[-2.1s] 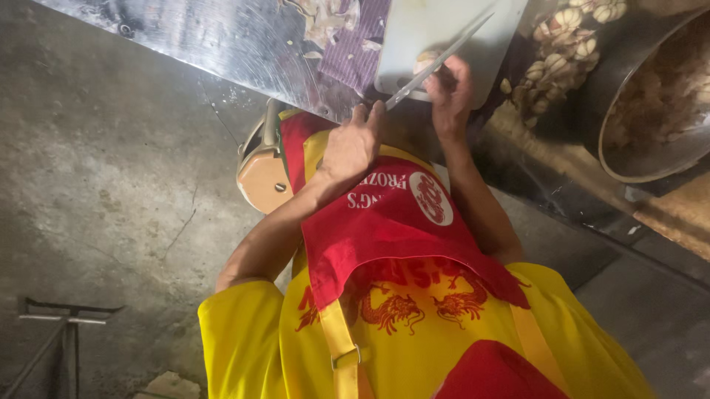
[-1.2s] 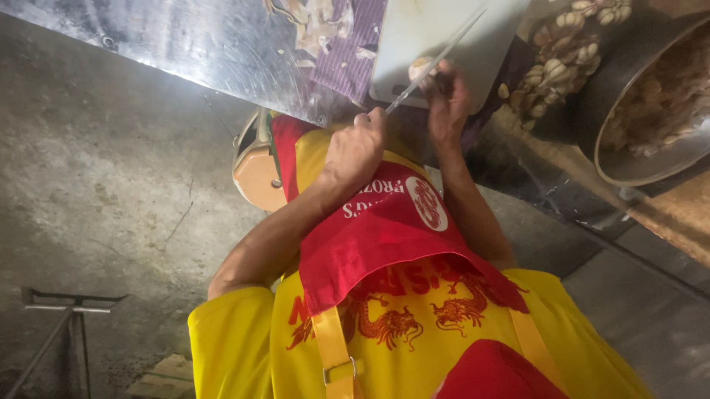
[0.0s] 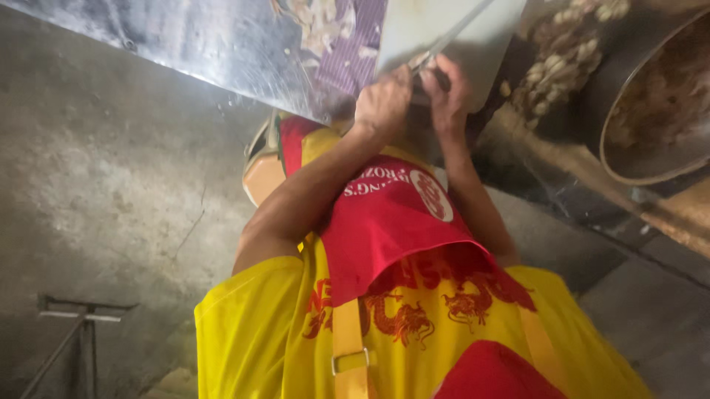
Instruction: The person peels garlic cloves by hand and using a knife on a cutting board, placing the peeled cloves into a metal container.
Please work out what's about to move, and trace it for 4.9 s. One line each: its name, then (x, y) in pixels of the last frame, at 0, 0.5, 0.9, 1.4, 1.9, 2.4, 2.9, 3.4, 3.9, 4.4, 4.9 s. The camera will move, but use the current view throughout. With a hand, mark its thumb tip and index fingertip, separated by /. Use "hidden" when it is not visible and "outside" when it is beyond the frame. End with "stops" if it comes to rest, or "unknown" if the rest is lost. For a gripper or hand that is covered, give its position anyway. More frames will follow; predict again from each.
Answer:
long kitchen knife: (449, 40) (435, 51) (421, 59) (422, 55) (422, 63) (465, 84) (471, 82) (416, 43) (451, 67) (468, 78) (399, 78)
garlic bulb: (425, 63) (429, 59) (426, 63) (430, 70) (436, 86) (434, 93) (438, 88) (442, 87) (445, 90) (444, 94) (443, 99)
left hand: (395, 100)/(396, 73) (391, 101)/(390, 94) (361, 111)/(361, 92) (355, 105)/(355, 99) (407, 113)/(410, 70) (431, 128)/(425, 83) (440, 130)/(430, 75) (404, 94)/(397, 57) (423, 114)/(421, 75) (437, 128)/(435, 76) (399, 85)/(402, 56)
right hand: (426, 76)/(433, 56) (426, 69)/(432, 50) (422, 73)/(425, 61) (422, 75)/(438, 55) (433, 95)/(439, 69) (433, 104)/(436, 80) (450, 96)/(455, 75) (444, 95)/(450, 68) (433, 100)/(435, 78) (443, 94)/(441, 68) (447, 106)/(448, 80)

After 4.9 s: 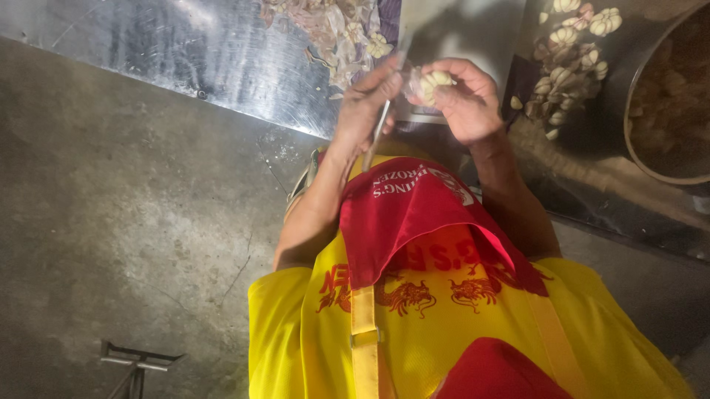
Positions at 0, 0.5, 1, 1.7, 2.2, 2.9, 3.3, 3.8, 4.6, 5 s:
long kitchen knife: (396, 75) (448, 62) (454, 67) (458, 74) (460, 72) (415, 59) (456, 74) (440, 70) (445, 64) (440, 61)
left hand: (395, 79)/(398, 58) (430, 110)/(420, 70) (428, 116)/(417, 70) (425, 122)/(418, 77) (429, 117)/(424, 75) (399, 101)/(397, 76) (421, 124)/(424, 86) (413, 108)/(418, 81) (427, 110)/(417, 70) (421, 104)/(418, 71)
right hand: (440, 92)/(436, 68) (438, 86)/(437, 61) (439, 90)/(429, 72) (435, 93)/(433, 73) (440, 89)/(439, 72) (434, 91)/(435, 69) (432, 94)/(429, 72) (427, 100)/(429, 59) (440, 88)/(432, 60) (436, 99)/(431, 75)

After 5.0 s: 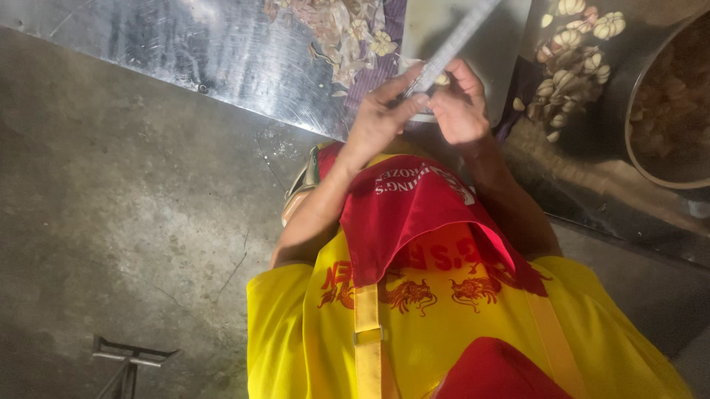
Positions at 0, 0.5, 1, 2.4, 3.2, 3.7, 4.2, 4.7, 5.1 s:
long kitchen knife: (440, 59) (393, 72) (446, 67) (358, 65) outside outside (278, 1) (317, 14) (393, 72)
garlic bulb: (438, 79) (428, 88) (426, 74) (474, 81) hidden hidden hidden hidden hidden
left hand: (421, 103)/(418, 70) (391, 74)/(396, 56) (423, 115)/(417, 69) (336, 93)/(347, 91) (285, 45)/(293, 45) (317, 36)/(318, 30) (290, 41)/(292, 45) (322, 56)/(322, 50) (358, 101)/(360, 93)
right hand: (436, 98)/(431, 74) (438, 71)/(433, 65) (436, 90)/(431, 62) (486, 65)/(480, 62) (513, 62)/(510, 61) (389, 69)/(384, 74) (507, 73)/(513, 51) (626, 85)/(636, 74) (675, 59)/(663, 43)

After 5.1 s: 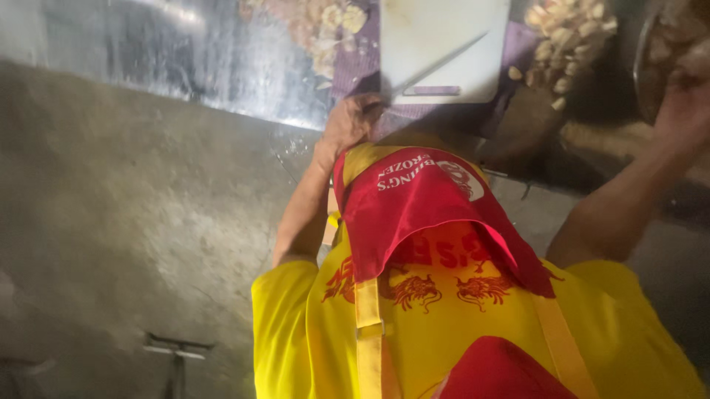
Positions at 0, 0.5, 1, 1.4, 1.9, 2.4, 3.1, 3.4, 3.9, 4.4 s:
long kitchen knife: (416, 78) (411, 64) (419, 61) (411, 56) (438, 62) (439, 61) (441, 55) (442, 50) (440, 46) (452, 36)
garlic bulb: hidden (483, 68) (440, 56) (447, 59) (443, 50) (443, 52) (439, 49) (436, 54) (434, 56) (440, 53)
left hand: (381, 107)/(384, 99) (401, 108)/(405, 100) (393, 110)/(393, 93) (393, 108)/(393, 94) (400, 117)/(404, 96) (395, 119)/(399, 103) (392, 118)/(394, 103) (397, 106)/(396, 99) (402, 92)/(400, 90) (413, 91)/(417, 63)
right hand: outside (468, 78)/(477, 46) (438, 74)/(445, 46) (452, 63)/(456, 48) (449, 64)/(454, 48) (448, 63)/(454, 49) (447, 59)/(453, 45) (443, 64)/(449, 50) stops

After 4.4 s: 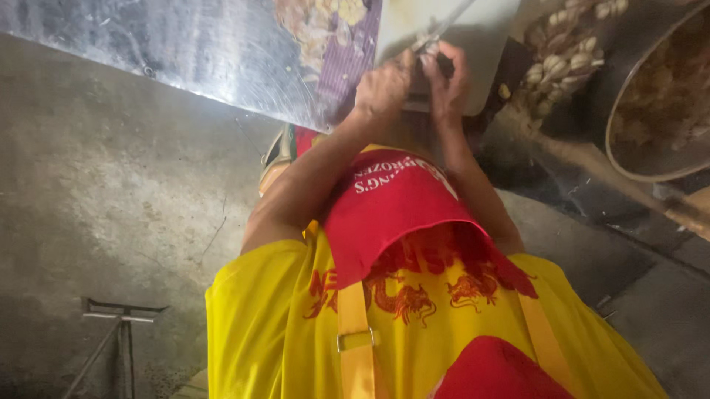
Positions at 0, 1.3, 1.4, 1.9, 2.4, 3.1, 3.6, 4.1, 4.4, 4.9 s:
long kitchen knife: (439, 29) (472, 60) (471, 60) (458, 56) (390, 26) (417, 35) (465, 59) (477, 62) (440, 54) (482, 59)
garlic bulb: (428, 48) (433, 69) (432, 69) (438, 72) (445, 75) (440, 82) (440, 80) (440, 79) (440, 78) (432, 73)
left hand: (394, 84)/(401, 54) (435, 107)/(429, 51) (441, 107)/(434, 53) (422, 99)/(417, 58) (398, 62)/(390, 35) (411, 81)/(407, 53) (436, 105)/(437, 61) (432, 113)/(430, 62) (425, 91)/(428, 59) (429, 105)/(427, 60)
right hand: (427, 59)/(437, 48) (442, 78)/(441, 51) (443, 76)/(441, 53) (444, 82)/(441, 53) (447, 84)/(447, 58) (444, 86)/(438, 64) (442, 82)/(434, 65) (446, 86)/(442, 56) (436, 80)/(433, 62) (443, 77)/(435, 54)

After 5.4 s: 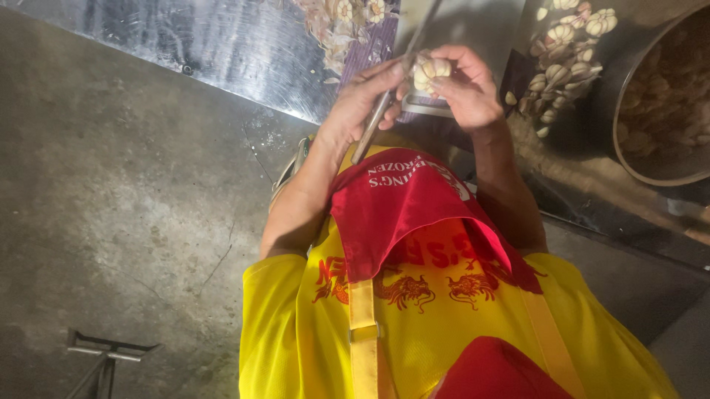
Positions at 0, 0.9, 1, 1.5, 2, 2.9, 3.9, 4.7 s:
long kitchen knife: (412, 51) (397, 62) (387, 47) (442, 53) (472, 66) (331, 28) (387, 34) (416, 71)
garlic bulb: (430, 73) (430, 75) (432, 75) (434, 82) (428, 81) (440, 77) (441, 79) (421, 85)
left hand: (402, 75)/(414, 59) (404, 72)/(410, 53) (391, 56)/(397, 40) (425, 93)/(425, 55) (427, 114)/(428, 63) (345, 38)/(345, 23) (399, 71)/(407, 67) (408, 93)/(405, 88)
right hand: (435, 80)/(432, 56) (436, 79)/(430, 55) (438, 81)/(431, 55) (432, 84)/(425, 62) (437, 88)/(432, 57) (451, 81)/(441, 51) (447, 84)/(441, 56) (415, 100)/(416, 74)

